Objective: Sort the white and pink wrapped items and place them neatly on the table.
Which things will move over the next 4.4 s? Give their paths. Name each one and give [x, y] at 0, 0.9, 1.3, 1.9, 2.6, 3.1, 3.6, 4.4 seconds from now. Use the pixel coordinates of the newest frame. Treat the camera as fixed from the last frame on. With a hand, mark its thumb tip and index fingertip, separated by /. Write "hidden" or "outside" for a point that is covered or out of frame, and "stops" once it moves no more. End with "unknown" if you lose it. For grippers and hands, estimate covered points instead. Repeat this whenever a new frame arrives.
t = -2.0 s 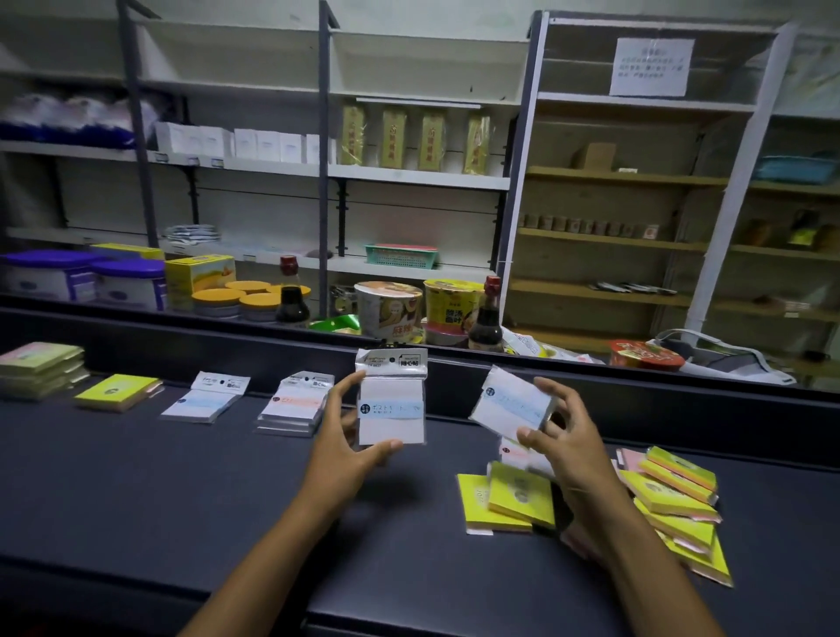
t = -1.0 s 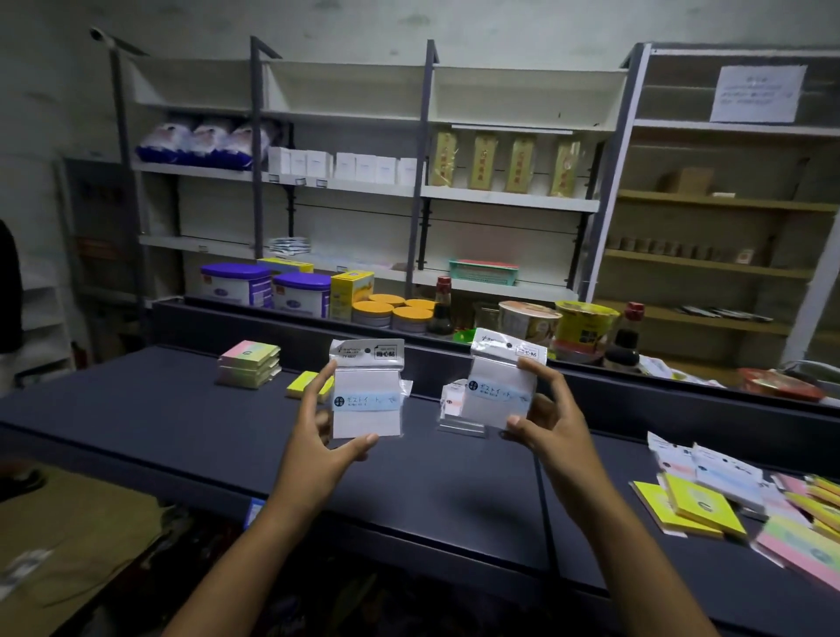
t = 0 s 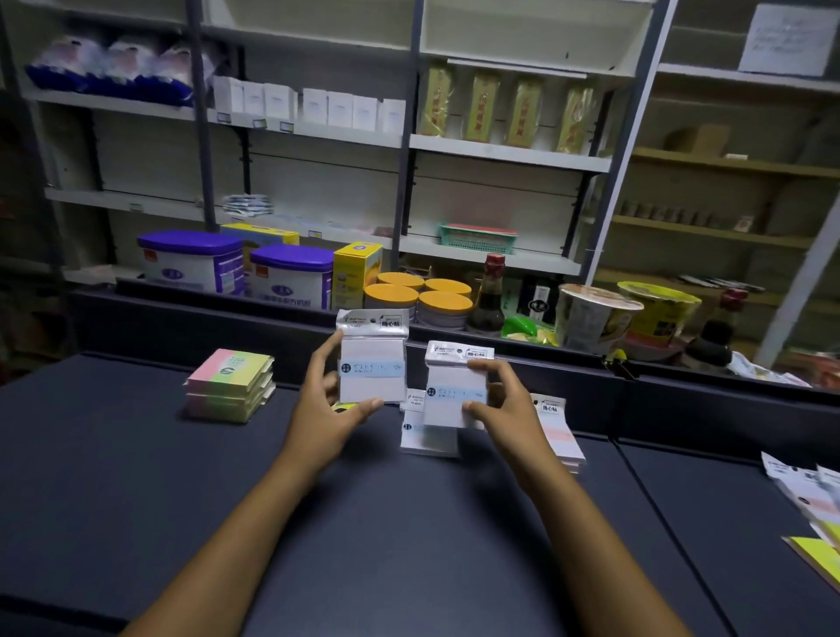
white note pack with blue stripe: [373, 363] [384, 370] [428, 391] [434, 413] stops
white note pack with blue stripe: [457, 389] [427, 422] [437, 436] hidden hidden hidden hidden hidden
left hand: [382, 402]/[346, 331] [392, 411]/[357, 341] [436, 425]/[410, 363] [439, 431]/[415, 387] [572, 456]/[553, 428] outside outside outside
right hand: [467, 408]/[465, 367] [440, 422]/[442, 405] [485, 404]/[498, 380] [489, 398]/[501, 383] [660, 484]/[672, 459] outside outside outside

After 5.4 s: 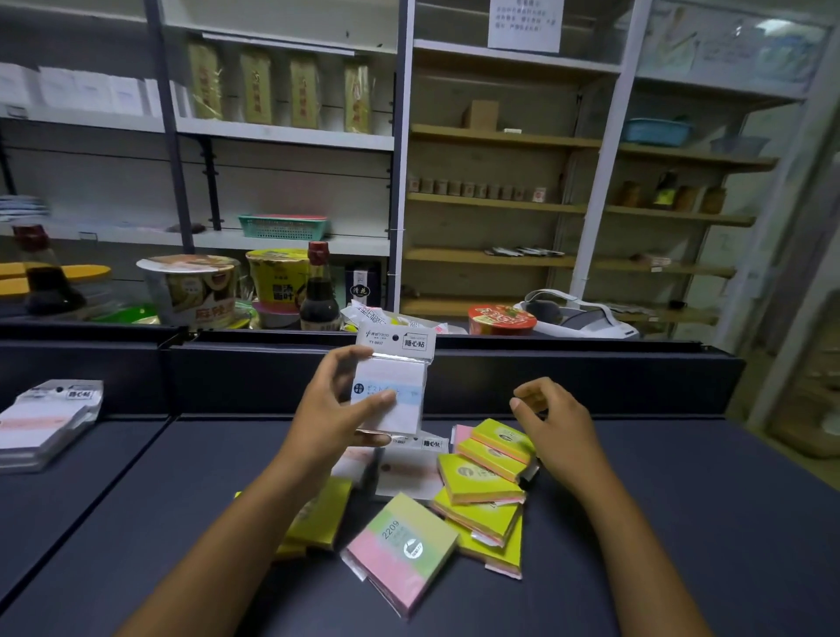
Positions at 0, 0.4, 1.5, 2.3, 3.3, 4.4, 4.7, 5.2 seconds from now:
white note pack with blue stripe: [390, 387] [380, 374] [123, 477] outside outside outside outside outside
yellow sticky note pad: [504, 440] [504, 440] [353, 475] outside outside outside outside outside
left hand: [392, 394]/[375, 354] [379, 397]/[362, 343] [83, 560]/[47, 458] unknown
right hand: [514, 399]/[515, 398] [505, 436]/[524, 464] [377, 510]/[394, 448] outside outside outside outside outside

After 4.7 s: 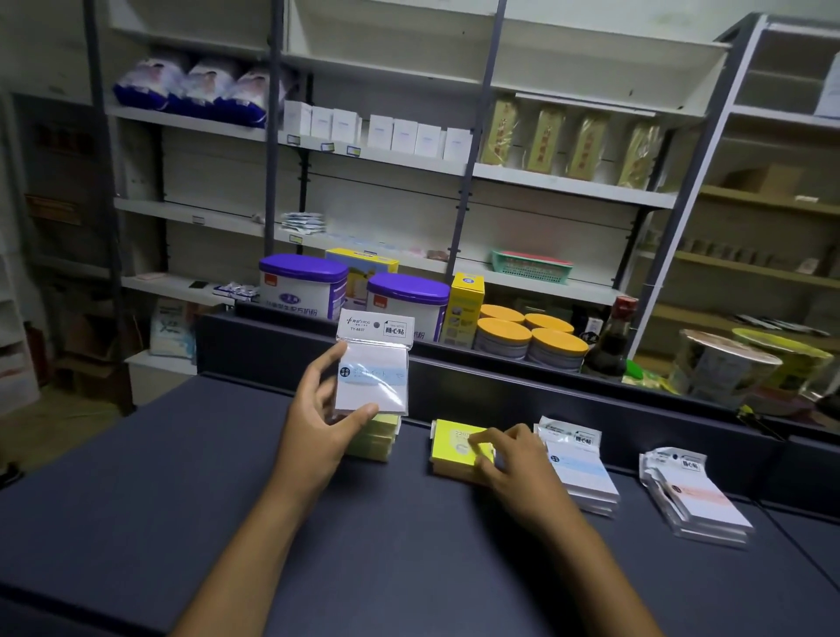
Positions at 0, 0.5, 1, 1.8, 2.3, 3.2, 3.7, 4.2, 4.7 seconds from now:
white note pack with blue stripe: [373, 370] [449, 387] [581, 423] [570, 455] [566, 450] stops
left hand: [373, 411]/[349, 348] [452, 430]/[430, 363] [611, 457]/[583, 406] [590, 478]/[573, 439] [730, 516]/[710, 490] outside outside outside outside
right hand: [475, 449]/[468, 433] [567, 447]/[574, 420] [676, 454]/[679, 442] [675, 461]/[673, 450] outside outside outside outside outside

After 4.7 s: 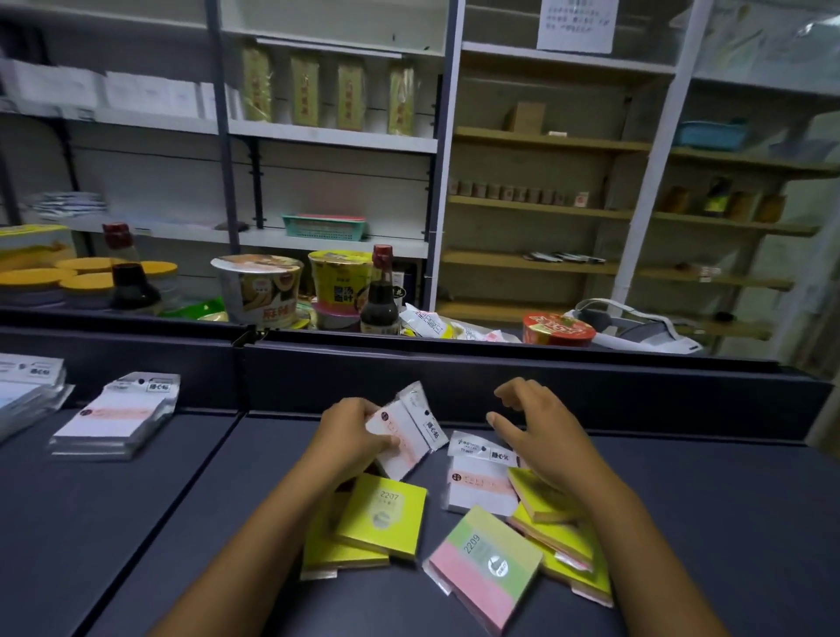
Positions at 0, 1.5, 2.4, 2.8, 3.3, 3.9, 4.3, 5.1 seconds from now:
white note pack with pink stripe: [406, 432] [386, 359] [101, 447] outside outside outside outside [87, 362]
white note pack with pink stripe: [482, 478] [467, 449] [303, 454] outside outside [79, 361] [72, 398] [79, 408]
left hand: [396, 441]/[391, 427] [379, 387]/[367, 359] [26, 517]/[8, 479] outside outside outside outside [23, 392]/[14, 360]
right hand: [488, 411]/[494, 392] [475, 460]/[474, 415] [344, 486]/[333, 452] [52, 599]/[23, 540] [23, 477]/outside [115, 386]/[120, 354] [107, 413]/[116, 388] [169, 422]/[203, 407]

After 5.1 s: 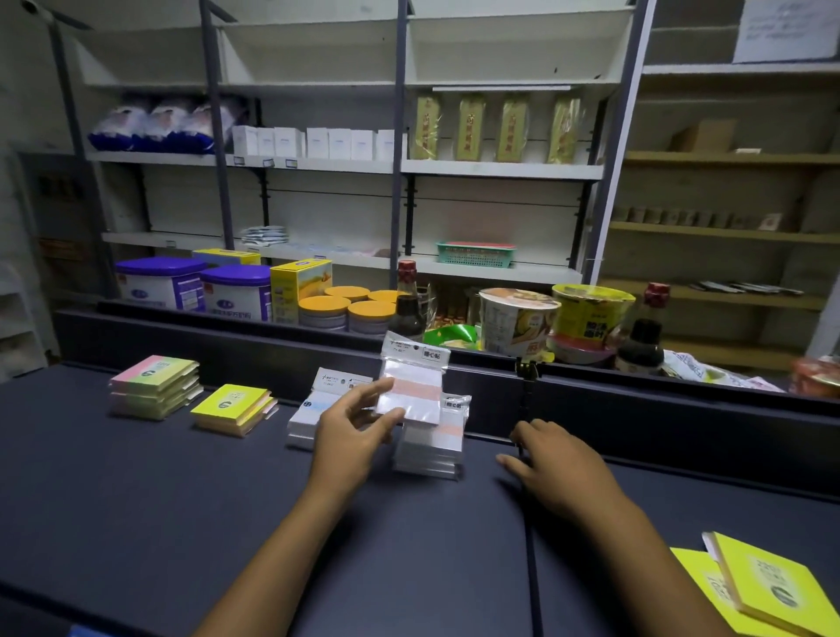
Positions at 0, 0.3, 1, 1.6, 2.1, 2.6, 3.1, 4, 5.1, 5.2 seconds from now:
white note pack with pink stripe: [411, 385] [435, 412] [442, 418] [436, 414] stops
yellow sticky note pad: [774, 584] [774, 584] [774, 584] [774, 584] [774, 584] [789, 575] [811, 508] [837, 521] [403, 557] [345, 549]
yellow sticky note pad: [713, 588] [713, 588] [713, 588] [713, 588] [713, 588] [713, 588] [732, 596] [677, 533] outside [58, 635]
left hand: [399, 411]/[393, 382] [425, 423]/[421, 403] [442, 439]/[437, 424] [636, 569]/[621, 536] [706, 543]/[695, 527] [656, 529]/[662, 525] [751, 594]/[679, 523] [687, 558]/[640, 500] outside/[27, 606] outside
right hand: [496, 449]/[511, 437] [504, 442]/[519, 437] [532, 470]/[542, 450] [802, 619]/[813, 578] outside/[819, 544] outside/[800, 545] [825, 517]/outside outside [449, 568]/[468, 487] [393, 558]/[413, 478]

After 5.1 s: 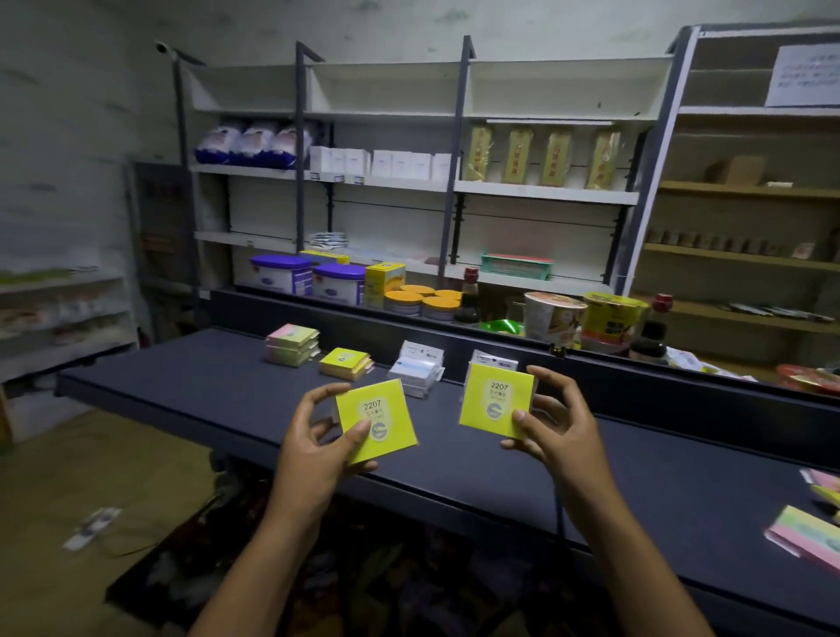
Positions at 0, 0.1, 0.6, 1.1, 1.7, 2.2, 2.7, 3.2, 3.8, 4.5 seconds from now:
yellow sticky note pad: [496, 401] [470, 394] [388, 347] [354, 325] [342, 324] [338, 344] [335, 349] [340, 354] hidden hidden
yellow sticky note pad: [377, 419] [349, 414] [286, 359] [277, 325] [294, 310] [292, 308] [297, 312] [338, 329] [341, 346] [329, 340]
left hand: [369, 422]/[353, 391] [341, 423]/[325, 384] [274, 375]/[255, 331] [266, 338]/[252, 303] [286, 319]/[279, 290] [285, 316]/[277, 290] [290, 320]/[285, 294] [333, 329]/[334, 305] [336, 340]/[336, 331] [386, 356]/[387, 344]
right hand: [516, 412]/[528, 375] [489, 406]/[501, 368] [406, 355]/[415, 324] [369, 333]/[379, 309] [357, 326]/[367, 311] [350, 343]/[361, 334] [349, 346]/[365, 339] [373, 339]/[392, 335] [373, 340]/[389, 336] [437, 374]/[457, 363]

